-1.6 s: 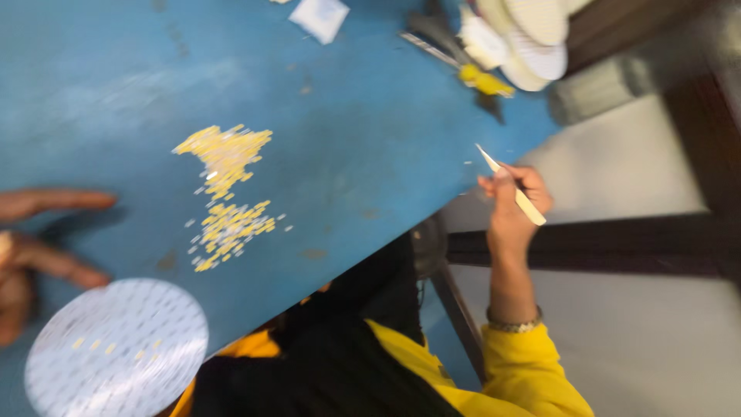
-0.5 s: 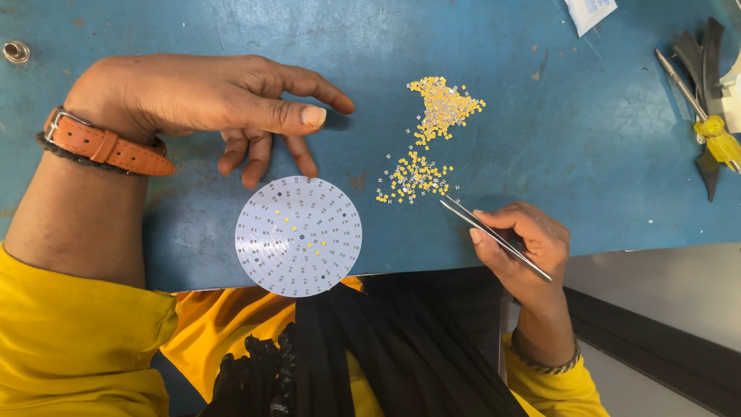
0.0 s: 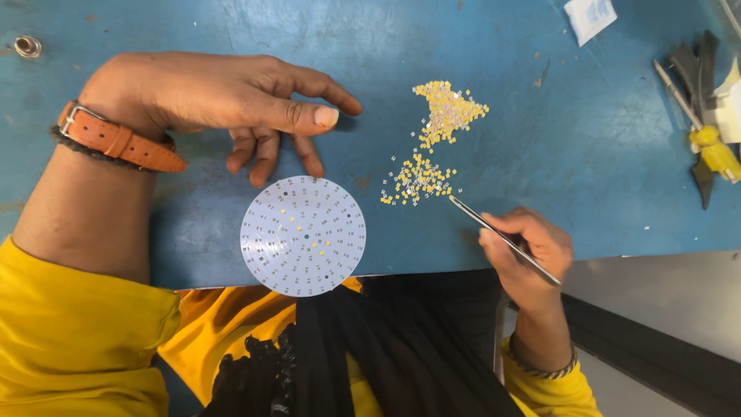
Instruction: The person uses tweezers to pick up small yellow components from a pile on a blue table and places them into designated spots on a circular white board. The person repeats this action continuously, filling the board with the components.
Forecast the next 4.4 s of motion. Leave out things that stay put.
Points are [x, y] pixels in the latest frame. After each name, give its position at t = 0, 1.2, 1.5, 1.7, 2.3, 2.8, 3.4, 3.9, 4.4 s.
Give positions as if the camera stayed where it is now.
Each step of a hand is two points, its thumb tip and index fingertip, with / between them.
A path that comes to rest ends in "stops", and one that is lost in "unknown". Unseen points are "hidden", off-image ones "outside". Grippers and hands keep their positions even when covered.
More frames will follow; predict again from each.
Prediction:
metal tweezers: [505, 241] [352, 233] [407, 221] [512, 187] [446, 231] [436, 236] [436, 259] [428, 248] [463, 238]
left hand: [331, 126]/[353, 108] [365, 113]/[376, 91] [359, 114]/[364, 99] [357, 115]/[359, 109] [352, 116]/[357, 103] [353, 111]/[358, 103] [358, 113]/[362, 106] [363, 112]/[362, 102] [351, 112]/[337, 127]
right hand: [486, 231]/[492, 224] [322, 229]/[335, 214] [381, 207]/[391, 194] [490, 165]/[498, 162] [424, 215]/[433, 205] [410, 228]/[421, 212] [405, 259]/[412, 240] [403, 255]/[405, 232] [439, 235]/[446, 218]

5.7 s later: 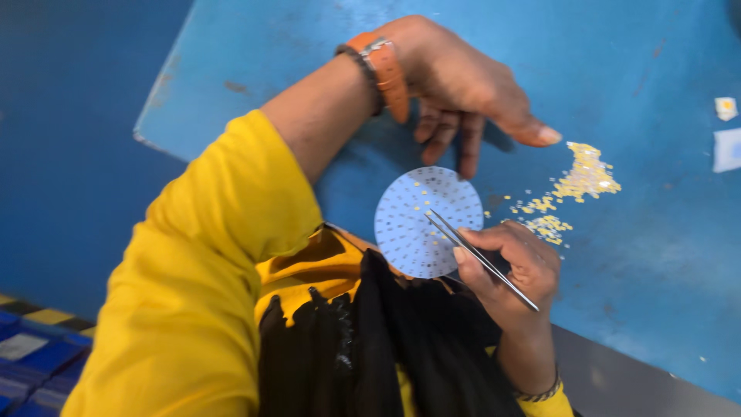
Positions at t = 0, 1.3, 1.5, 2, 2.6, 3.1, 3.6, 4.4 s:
metal tweezers: [482, 259] [486, 261] [457, 250] [478, 259] [541, 278] [486, 264] [452, 244] [570, 272]
left hand: [547, 144]/[517, 127] [538, 142]/[510, 132] [543, 144]/[514, 123] [543, 143]/[513, 130] [525, 142]/[502, 131] [536, 142]/[508, 131] [545, 145]/[522, 124] [517, 143]/[498, 133]
right hand: [459, 247]/[473, 235] [465, 242]/[479, 236] [432, 233]/[448, 224] [458, 238]/[472, 229] [525, 252]/[537, 247] [467, 243]/[479, 239] [425, 229]/[441, 218] [558, 247]/[562, 245]

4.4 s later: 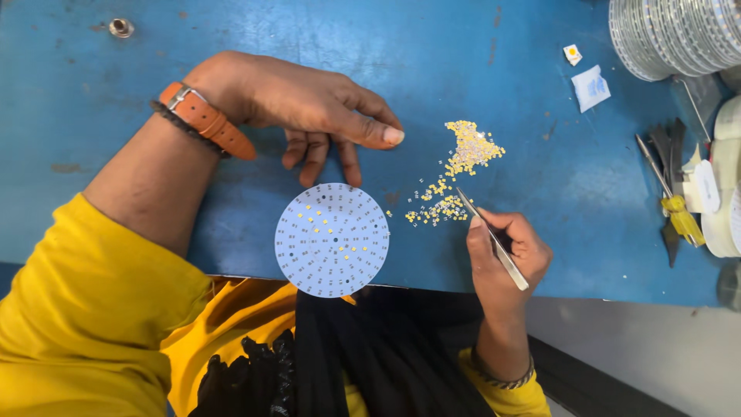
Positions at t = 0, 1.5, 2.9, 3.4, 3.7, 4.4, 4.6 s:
metal tweezers: [492, 239] [422, 294] [449, 251] [449, 252] [377, 257] [378, 246] [410, 242]
left hand: [395, 141]/[388, 130] [408, 138]/[387, 129] [404, 142]/[389, 133] [410, 140]/[399, 133] [413, 142]/[405, 121] [418, 144]/[399, 113] [415, 144]/[399, 118]
right hand: [475, 219]/[479, 216] [399, 282]/[408, 273] [425, 240]/[433, 224] [422, 237]/[429, 226] [354, 251]/[362, 236] [347, 247]/[358, 228] [381, 240]/[391, 221]

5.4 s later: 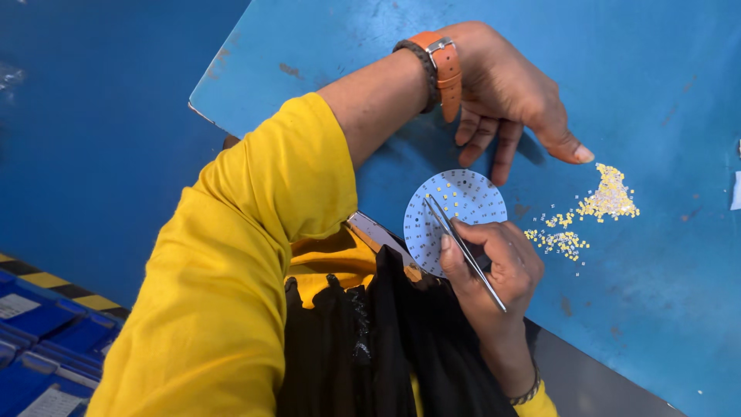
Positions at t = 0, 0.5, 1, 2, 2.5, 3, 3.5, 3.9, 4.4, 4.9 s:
metal tweezers: [465, 253] [515, 241] [476, 239] [571, 283] [562, 281] [563, 280] [514, 300] [539, 286] [525, 311] [542, 320]
left hand: [579, 163]/[556, 138] [582, 160]/[562, 153] [578, 163]/[556, 139] [557, 164]/[530, 147] [550, 161]/[527, 148] [553, 167]/[532, 153] [572, 180]/[535, 159] [570, 179]/[541, 155] [569, 177]/[537, 159] [557, 176]/[529, 161]
right hand: [440, 234]/[457, 225] [485, 224]/[497, 215] [451, 222]/[467, 213] [557, 256]/[565, 254] [546, 253]/[560, 251] [544, 255]/[556, 251] [491, 284]/[501, 275] [512, 281]/[521, 266] [500, 297]/[512, 286] [523, 305]/[532, 290]

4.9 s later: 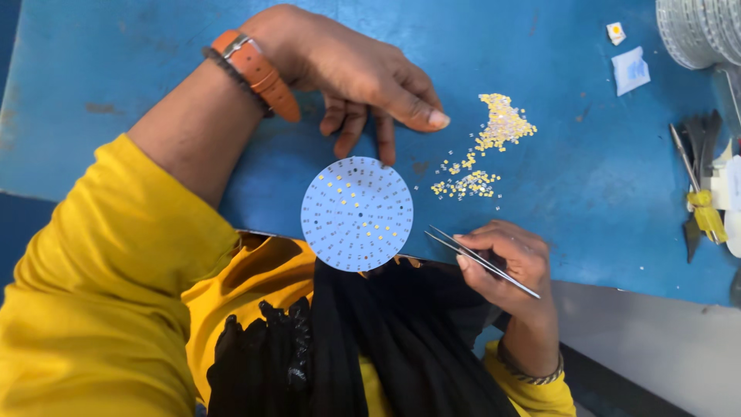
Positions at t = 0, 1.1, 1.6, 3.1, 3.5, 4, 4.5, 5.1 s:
metal tweezers: [483, 262] [495, 244] [394, 223] [508, 212] [472, 269] [474, 253] [501, 245] [495, 240]
left hand: [438, 126]/[423, 114] [441, 134]/[429, 120] [446, 128]/[429, 119] [426, 139]/[421, 120] [436, 126]/[420, 120] [438, 126]/[419, 116] [430, 127]/[423, 115] [430, 130]/[421, 109]
right hand: [462, 254]/[466, 237] [469, 226]/[476, 216] [368, 211]/[381, 202] [490, 196]/[497, 189] [446, 265]/[453, 250] [449, 254]/[451, 237] [477, 234]/[483, 224] [472, 228]/[483, 217]

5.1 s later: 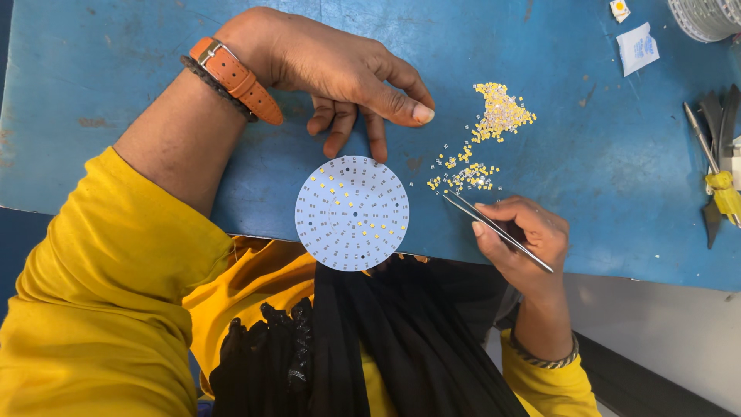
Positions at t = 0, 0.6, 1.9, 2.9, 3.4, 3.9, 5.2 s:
metal tweezers: [498, 232] [503, 236] [478, 245] [490, 236] [496, 237] [465, 267] [487, 226]
right hand: [474, 221]/[485, 208] [475, 228]/[482, 214] [458, 231]/[471, 218] [465, 229]/[477, 212] [468, 230]/[478, 217] [436, 265]/[442, 248] [462, 220]/[471, 204]

